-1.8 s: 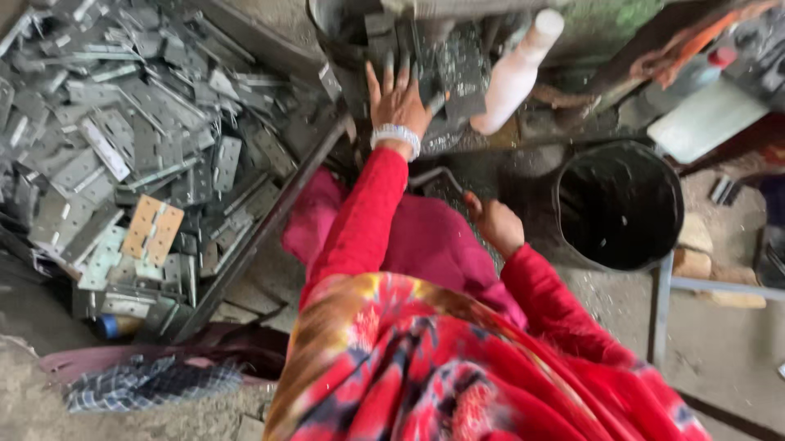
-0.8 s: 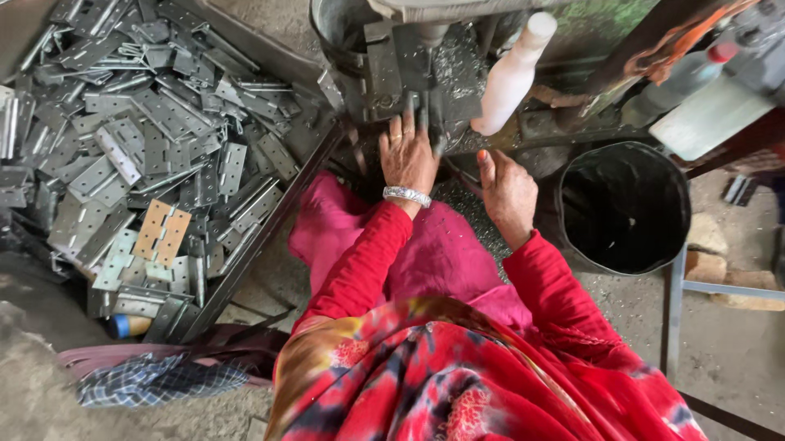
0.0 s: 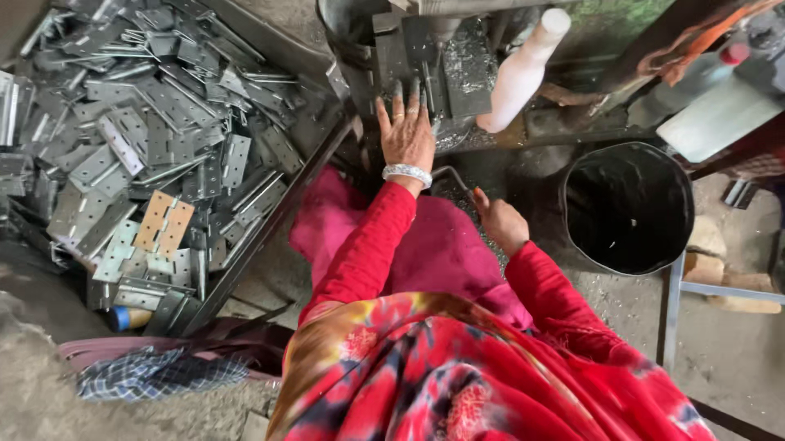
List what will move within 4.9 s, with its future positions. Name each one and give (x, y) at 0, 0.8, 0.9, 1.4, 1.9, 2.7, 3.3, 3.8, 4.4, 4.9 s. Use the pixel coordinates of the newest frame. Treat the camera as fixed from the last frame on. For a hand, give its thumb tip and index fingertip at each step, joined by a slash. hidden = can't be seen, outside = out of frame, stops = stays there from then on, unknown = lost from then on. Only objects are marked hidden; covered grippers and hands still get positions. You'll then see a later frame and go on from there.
bent metal lever handle: (461, 183) (462, 177) (466, 179) (460, 167) (459, 167) (464, 175) (454, 164) (456, 157) (467, 168) (469, 171)
grey steel hinge: (421, 76) (422, 60) (428, 67) (419, 43) stops
grey steel hinge: hidden hidden hidden hidden hidden hidden (275, 136) (407, 95) (482, 132) (433, 113)
left hand: (431, 121)/(422, 107) (433, 110)/(424, 86) (431, 108)/(423, 88) (452, 100)/(418, 79) (455, 92)/(416, 66) (344, 157)/(333, 139) (285, 141)/(270, 137) (407, 100)/(397, 81) (473, 136)/(468, 119) (429, 110)/(408, 80)
right hand: (475, 197)/(490, 225) (475, 191)/(492, 206) (476, 191)/(490, 218) (474, 184)/(488, 206) (475, 172)/(493, 193) (486, 160)/(500, 159) (466, 144)/(484, 148) (467, 149)/(483, 143) (485, 151)/(496, 118) (491, 149)/(498, 141)

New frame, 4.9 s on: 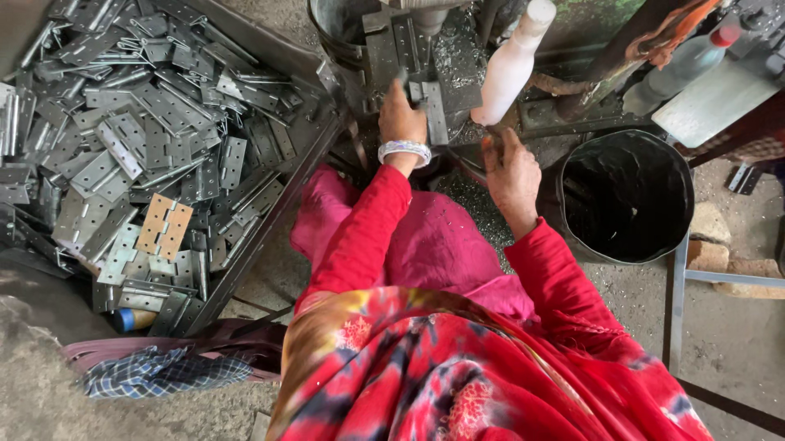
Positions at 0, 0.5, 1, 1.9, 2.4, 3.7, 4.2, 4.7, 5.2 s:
grey steel hinge: (428, 110) (415, 87) (408, 68) (408, 63) (412, 71) (403, 32) (417, 125) (414, 102) (414, 107)
left hand: (424, 107)/(402, 78) (440, 113)/(414, 94) (423, 110)/(417, 95) (437, 106)/(417, 89) (437, 120)/(417, 99) (447, 73)/(410, 60) (416, 135)/(421, 125) (440, 124)/(419, 97) (439, 132)/(409, 117)
right hand: (486, 142)/(493, 135) (473, 152)/(490, 160) (472, 177)/(487, 202) (471, 177)/(488, 196) (475, 187)/(485, 211) (474, 191)/(490, 211) (481, 183)/(486, 184) (469, 189)/(485, 183) (464, 182)/(485, 176)

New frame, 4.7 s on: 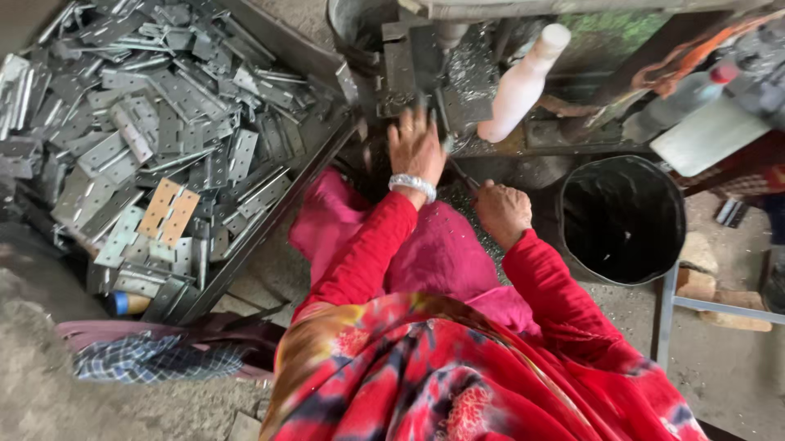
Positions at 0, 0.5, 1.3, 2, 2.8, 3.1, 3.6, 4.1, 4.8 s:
bent metal lever handle: (465, 178) (464, 172) (466, 175) (471, 177) (472, 186) (464, 193) (469, 188) (465, 171) (459, 160)
grey steel hinge: (429, 110) (428, 115) (429, 92) (432, 70) (433, 68) (425, 67) (429, 55) stops
left hand: (452, 135)/(433, 106) (449, 142)/(422, 125) (446, 126)/(427, 105) (444, 111)/(431, 103) (454, 114)/(432, 93) (458, 121)/(428, 97) (466, 96)/(425, 69) (309, 119)/(296, 98) (291, 116)/(279, 104)
right hand: (474, 200)/(490, 196) (471, 192)/(491, 189) (471, 196)/(492, 192) (473, 204)/(495, 208) (473, 201)/(493, 211) (470, 212)/(486, 221) (468, 205)/(486, 215) (481, 152)/(499, 150) (472, 144)/(492, 149)

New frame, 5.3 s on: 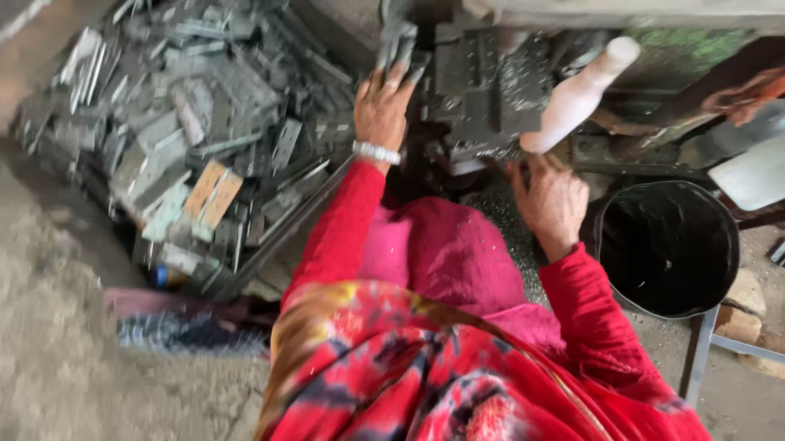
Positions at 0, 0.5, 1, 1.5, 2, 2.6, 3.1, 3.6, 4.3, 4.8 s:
bent metal lever handle: (500, 174) (500, 178) (491, 197) (497, 189) (489, 187) (495, 186) (509, 179) stops
grey steel hinge: (397, 47) (474, 115) (467, 86) (476, 67) (470, 59) (475, 47) (475, 124) (499, 116) (484, 101) (473, 117)
left hand: (398, 91)/(413, 67) (487, 160)/(482, 126) (480, 130)/(464, 107) (479, 115)/(472, 95) (475, 104)/(469, 83) (474, 85)/(471, 69) (461, 134)/(470, 121) (485, 136)/(499, 97) (477, 133)/(479, 100) (474, 142)/(473, 127)
right hand: (510, 165)/(532, 168) (510, 171)/(528, 174) (495, 217)/(514, 233) (501, 205)/(514, 224) (503, 204)/(513, 228) (503, 200)/(520, 225) (534, 148)/(538, 152) (533, 153)/(534, 153) (527, 157)/(531, 169) (525, 160)/(533, 168)

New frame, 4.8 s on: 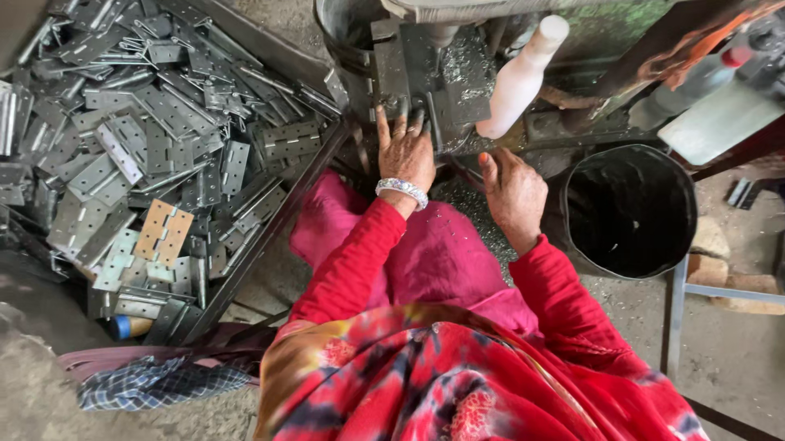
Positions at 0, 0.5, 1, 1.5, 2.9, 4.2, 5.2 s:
grey steel hinge: (424, 116) (421, 86) (424, 86) (417, 67) (412, 55) stops
grey steel hinge: (292, 140) (292, 140) (292, 140) (292, 140) (292, 140) (309, 132) (416, 91)
left hand: (431, 140)/(428, 124) (434, 109)/(415, 92) (433, 111)/(420, 99) (423, 98)/(418, 82) (433, 128)/(422, 106) (307, 132)/(295, 116) (430, 122)/(422, 118)
right hand: (483, 154)/(494, 160) (480, 155)/(495, 165) (474, 188)/(494, 208) (475, 178)/(491, 202) (478, 204)/(495, 206) (476, 186)/(500, 182) (477, 186)/(497, 184)

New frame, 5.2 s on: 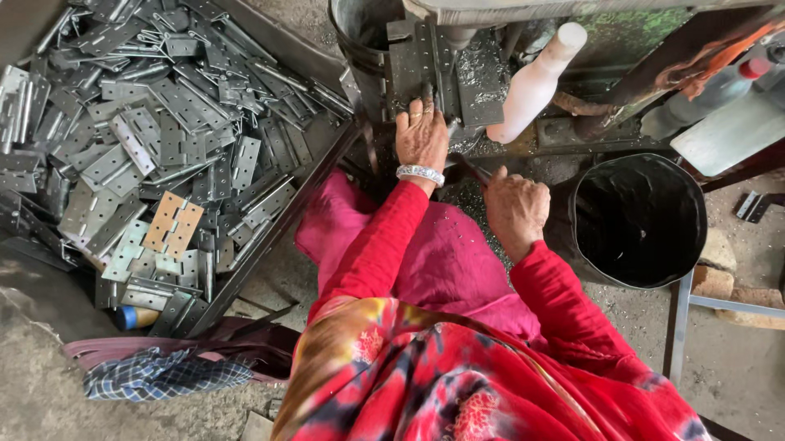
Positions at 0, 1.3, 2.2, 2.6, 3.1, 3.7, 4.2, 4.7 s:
bent metal lever handle: (473, 172) (476, 205) (481, 177) (478, 174) (475, 175) (477, 182) (474, 185) (474, 197)
grey steel hinge: (429, 91) (433, 100) (456, 138) (450, 87) (439, 83) (438, 88) (438, 76) (434, 80)
left hand: (442, 122)/(434, 119) (450, 115)/(431, 100) (445, 166)/(450, 158) (465, 106)/(461, 100) (455, 120)/(440, 109) (446, 112)/(432, 92) (444, 114)/(434, 105) (436, 125)/(433, 108)
right hand: (486, 189)/(505, 188) (478, 227)/(495, 233) (501, 192)/(506, 189) (498, 186)/(503, 187) (497, 187)/(503, 190) (486, 203)/(502, 203) (483, 202)/(504, 207) (476, 208)/(494, 206)

